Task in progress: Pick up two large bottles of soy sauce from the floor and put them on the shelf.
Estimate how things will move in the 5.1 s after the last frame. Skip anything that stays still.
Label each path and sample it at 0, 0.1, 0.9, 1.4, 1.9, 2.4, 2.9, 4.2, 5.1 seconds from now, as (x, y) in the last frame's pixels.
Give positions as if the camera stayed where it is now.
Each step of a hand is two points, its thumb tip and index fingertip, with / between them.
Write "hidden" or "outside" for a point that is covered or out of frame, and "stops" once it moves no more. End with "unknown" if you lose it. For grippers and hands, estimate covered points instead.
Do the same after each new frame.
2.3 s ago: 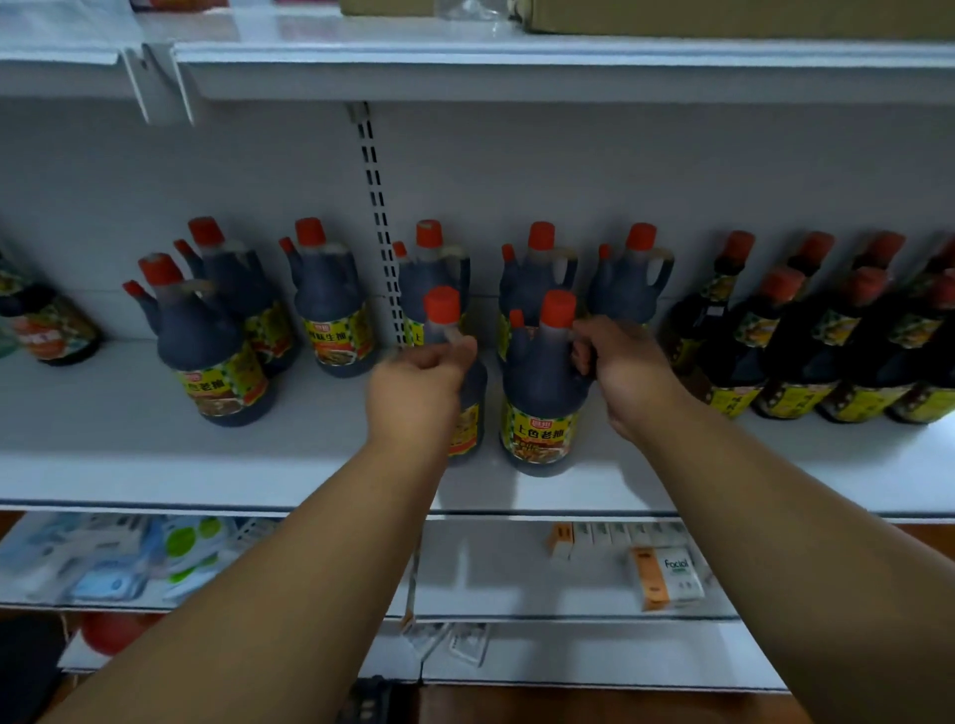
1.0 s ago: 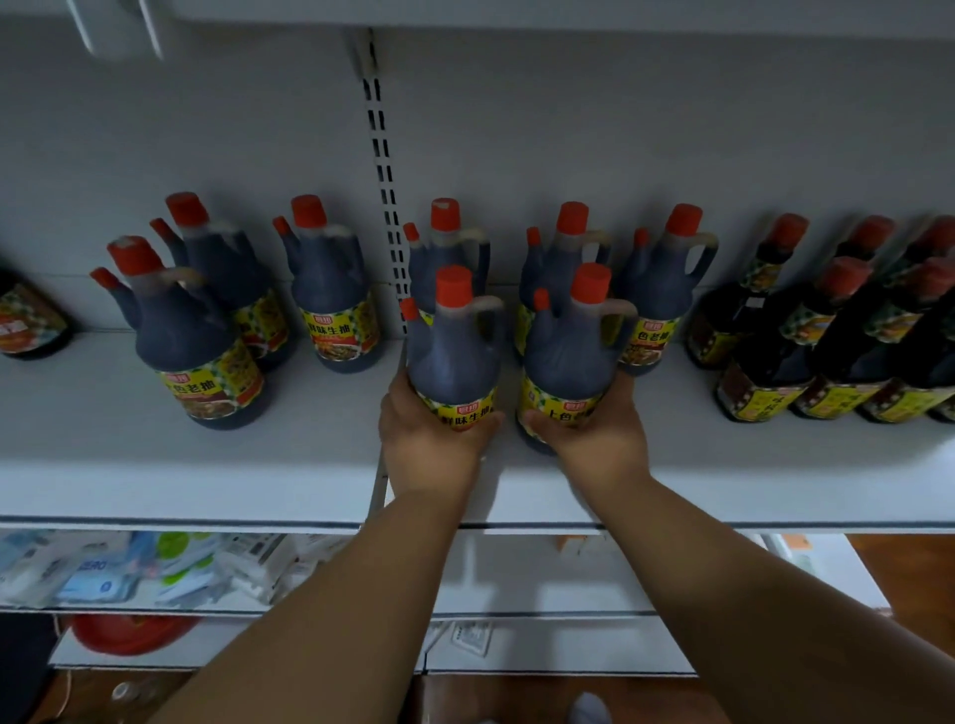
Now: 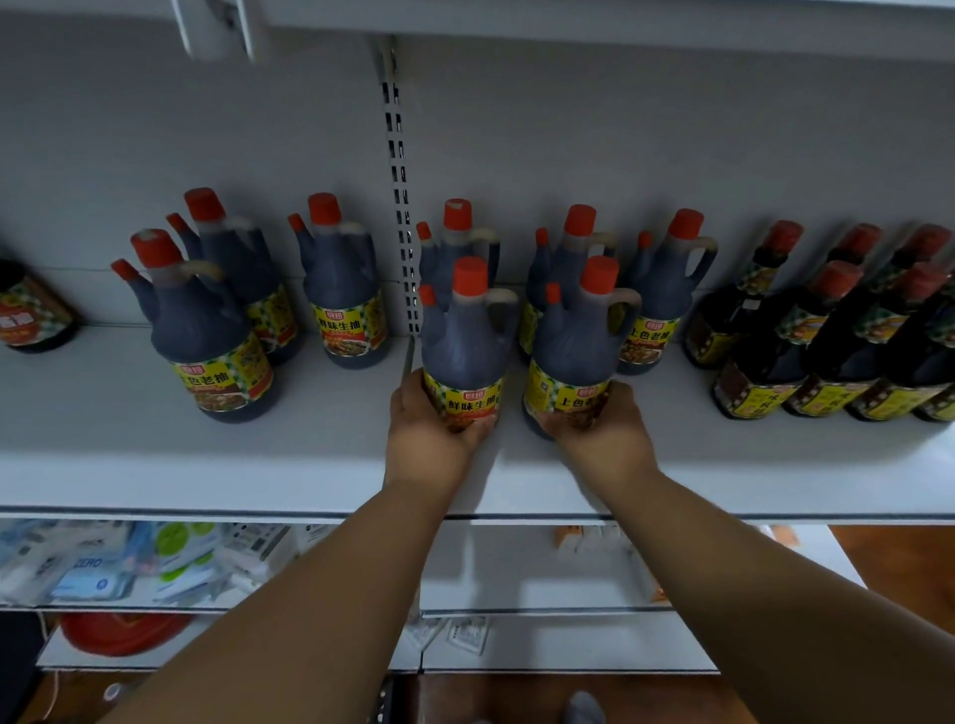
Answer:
large soy sauce jug with red cap: (575, 351) (574, 350) (576, 351) (576, 351) (576, 351) (579, 347) (582, 344) (607, 383) (570, 347)
left hand: (495, 415)/(437, 374) (491, 420)/(430, 378) (471, 410)/(424, 371) (475, 405)/(423, 373) (514, 455)/(508, 427) (560, 422)/(536, 363) (560, 416)/(540, 360) (550, 555)/(533, 482) (551, 423)/(546, 390)
right hand: (538, 413)/(576, 394) (552, 426)/(585, 432) (476, 394)/(487, 377) (472, 392)/(485, 370) (555, 426)/(565, 444) (571, 406)/(595, 385) (564, 402)/(598, 393) (618, 497)/(615, 441) (599, 426)/(594, 374)

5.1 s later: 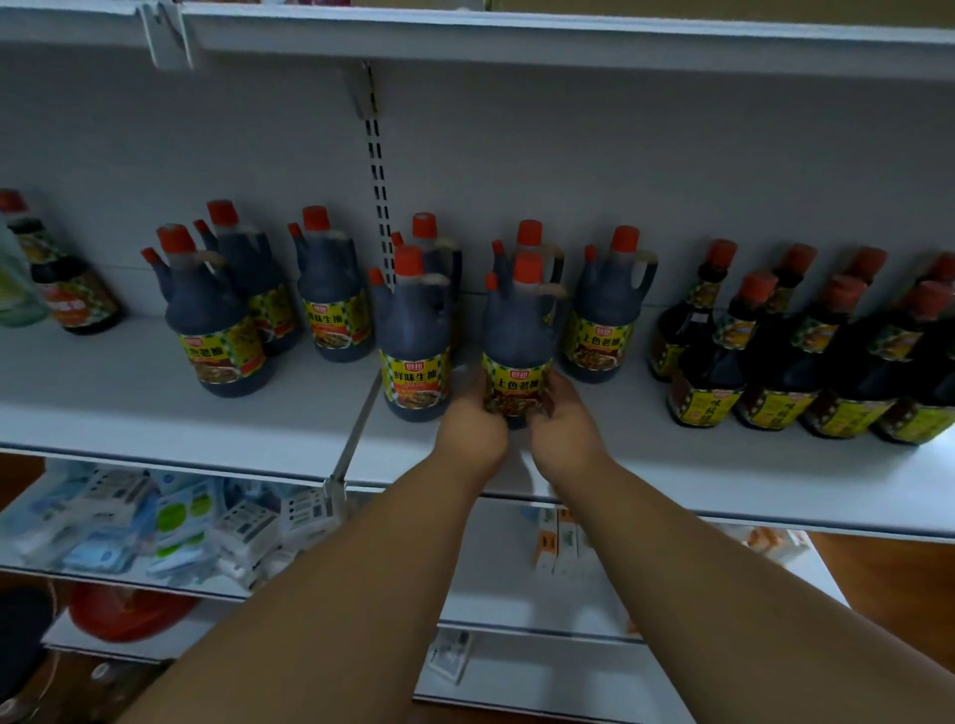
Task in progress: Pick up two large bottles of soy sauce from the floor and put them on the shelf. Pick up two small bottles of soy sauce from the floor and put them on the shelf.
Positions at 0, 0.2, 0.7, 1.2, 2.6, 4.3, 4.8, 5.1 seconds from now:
left hand: (492, 406)/(493, 380) (494, 406)/(496, 384) (409, 463)/(420, 401) outside outside unknown
right hand: (537, 412)/(539, 368) (541, 415)/(540, 368) (458, 440)/(473, 398) outside/(13, 599) outside unknown

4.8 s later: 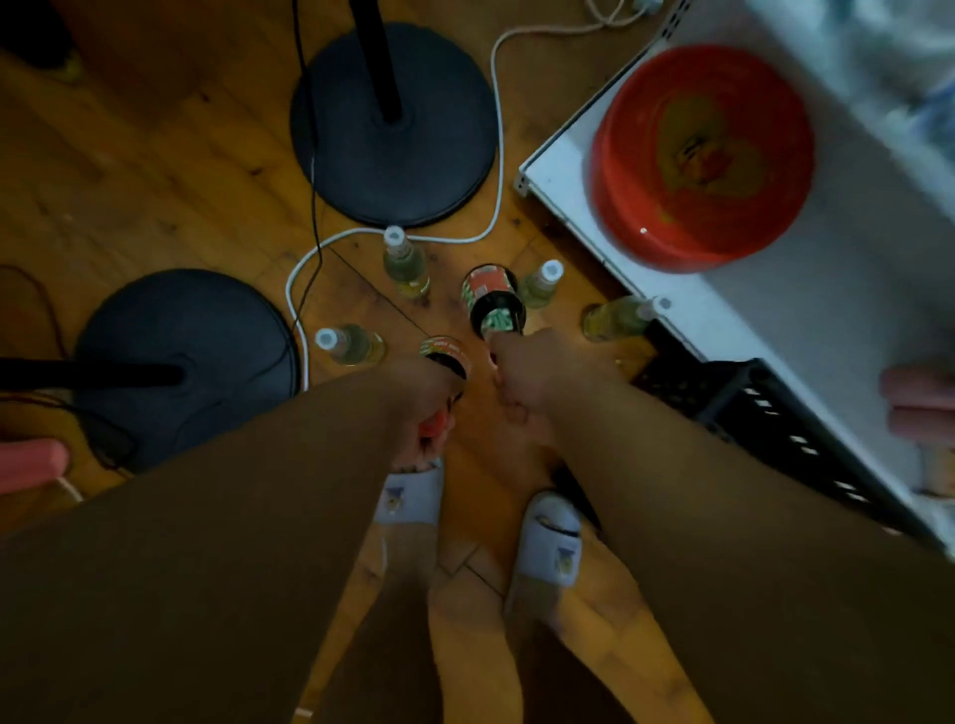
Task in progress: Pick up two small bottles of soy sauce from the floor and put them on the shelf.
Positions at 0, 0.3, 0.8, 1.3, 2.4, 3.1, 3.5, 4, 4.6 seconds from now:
right hand: (482, 370)/(488, 374) outside unknown

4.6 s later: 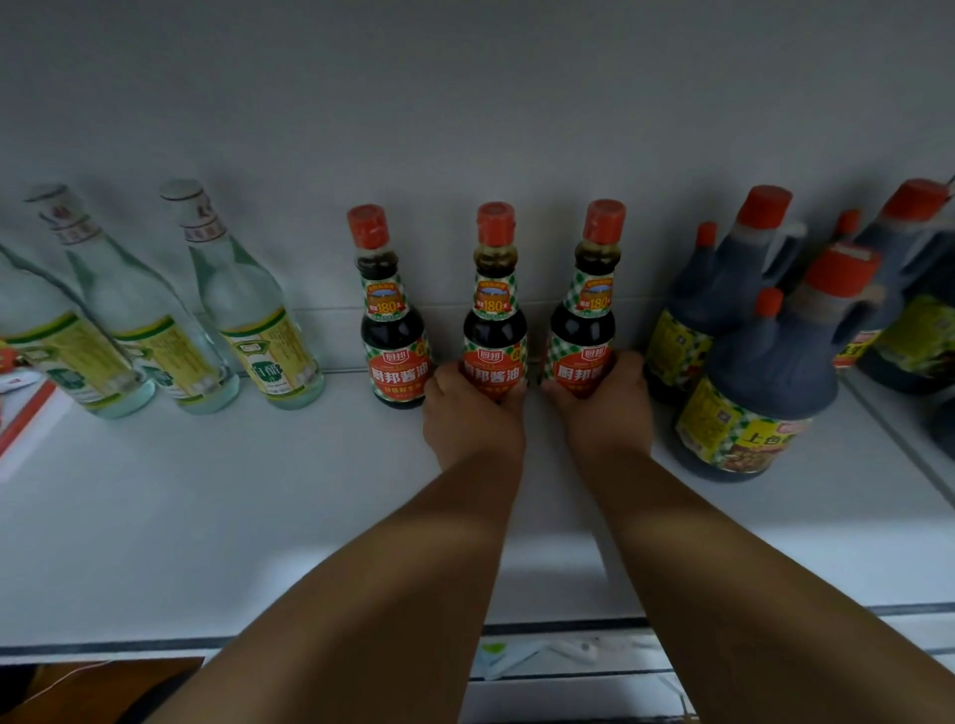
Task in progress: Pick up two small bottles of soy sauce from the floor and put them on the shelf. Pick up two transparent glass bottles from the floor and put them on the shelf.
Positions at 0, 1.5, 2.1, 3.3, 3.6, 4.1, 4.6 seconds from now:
left hand: (521, 381)/(459, 366) (515, 383)/(448, 357) (519, 388)/(454, 364) outside/(432, 636) outside outside outside
right hand: (547, 382)/(603, 359) (557, 379)/(612, 360) (553, 385)/(615, 361) (558, 665)/(597, 559) outside outside outside

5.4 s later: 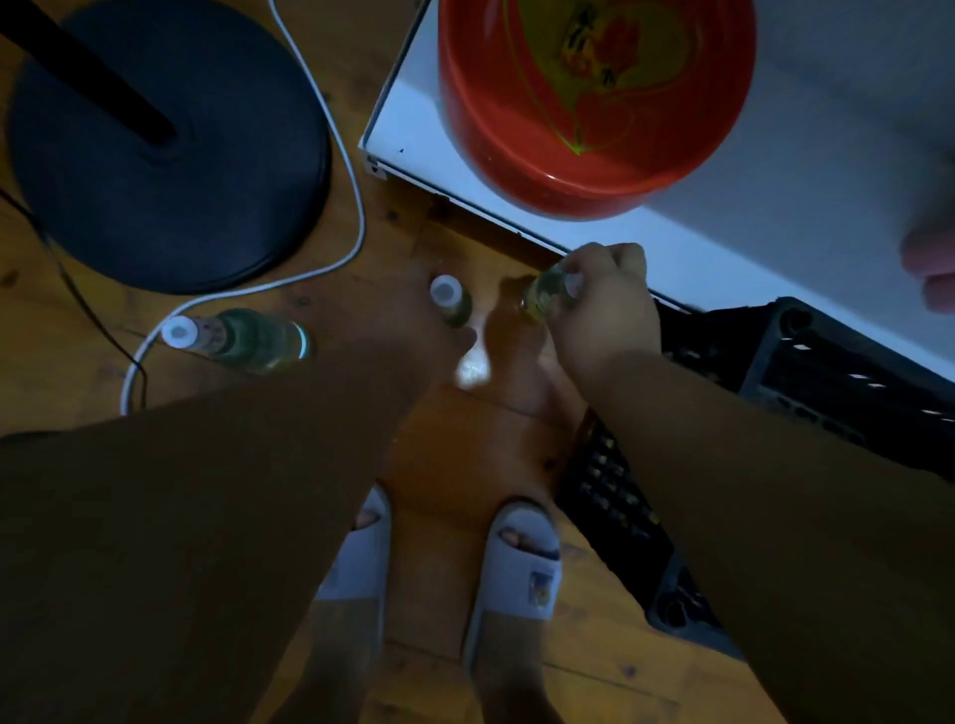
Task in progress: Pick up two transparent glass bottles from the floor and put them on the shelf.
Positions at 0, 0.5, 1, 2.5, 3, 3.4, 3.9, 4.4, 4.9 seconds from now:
right hand: (564, 292)/(564, 267) (505, 304)/(519, 293) unknown

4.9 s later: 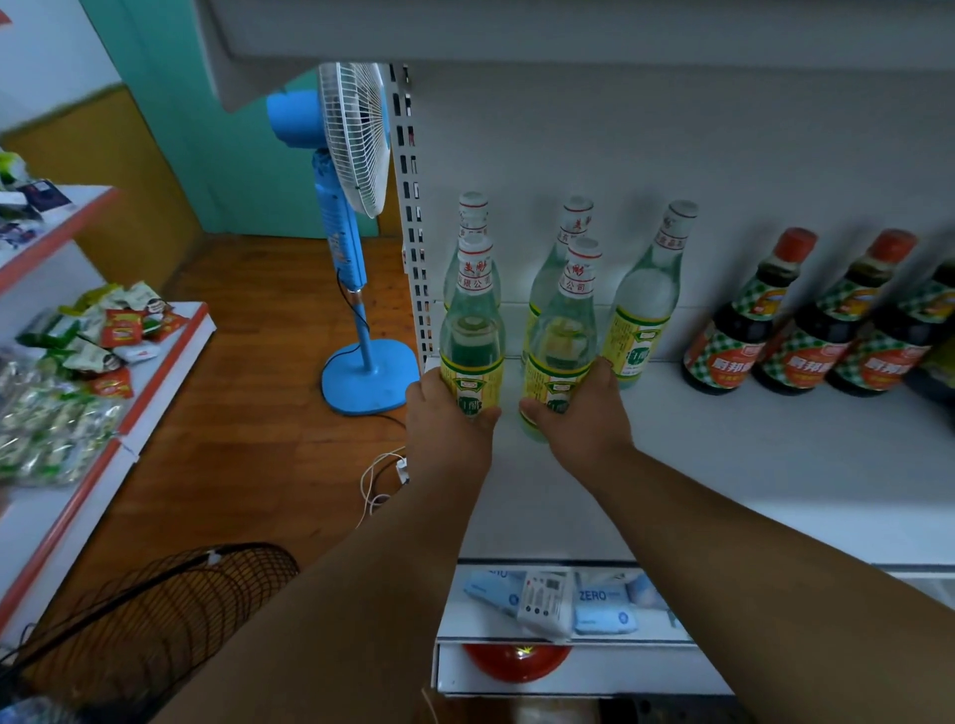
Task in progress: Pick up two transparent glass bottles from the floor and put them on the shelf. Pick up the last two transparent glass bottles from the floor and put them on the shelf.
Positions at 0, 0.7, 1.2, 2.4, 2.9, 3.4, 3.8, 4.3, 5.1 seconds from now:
left hand: (496, 405)/(448, 375) (499, 404)/(450, 374) (498, 401)/(449, 368) (509, 508)/(459, 462) outside outside outside outside outside
right hand: (523, 399)/(577, 363) (528, 396)/(581, 362) (526, 397)/(578, 360) (550, 476)/(588, 417) outside/(580, 723) outside outside outside outside

